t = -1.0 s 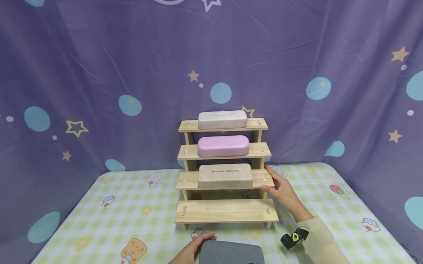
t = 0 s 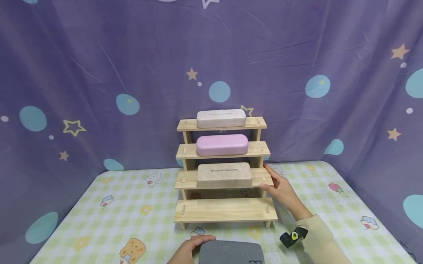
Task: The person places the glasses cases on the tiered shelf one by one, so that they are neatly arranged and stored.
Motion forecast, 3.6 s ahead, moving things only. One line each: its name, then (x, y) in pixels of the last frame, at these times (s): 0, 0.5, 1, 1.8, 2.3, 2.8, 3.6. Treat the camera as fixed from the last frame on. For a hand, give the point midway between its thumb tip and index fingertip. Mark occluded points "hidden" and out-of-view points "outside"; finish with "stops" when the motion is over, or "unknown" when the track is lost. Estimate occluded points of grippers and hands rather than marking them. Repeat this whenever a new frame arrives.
gray glasses case: (231, 254) (228, 245) (226, 214) (229, 207) stops
left hand: (209, 248) (206, 237) (204, 214) (208, 206) (208, 205) (209, 205) (205, 204)

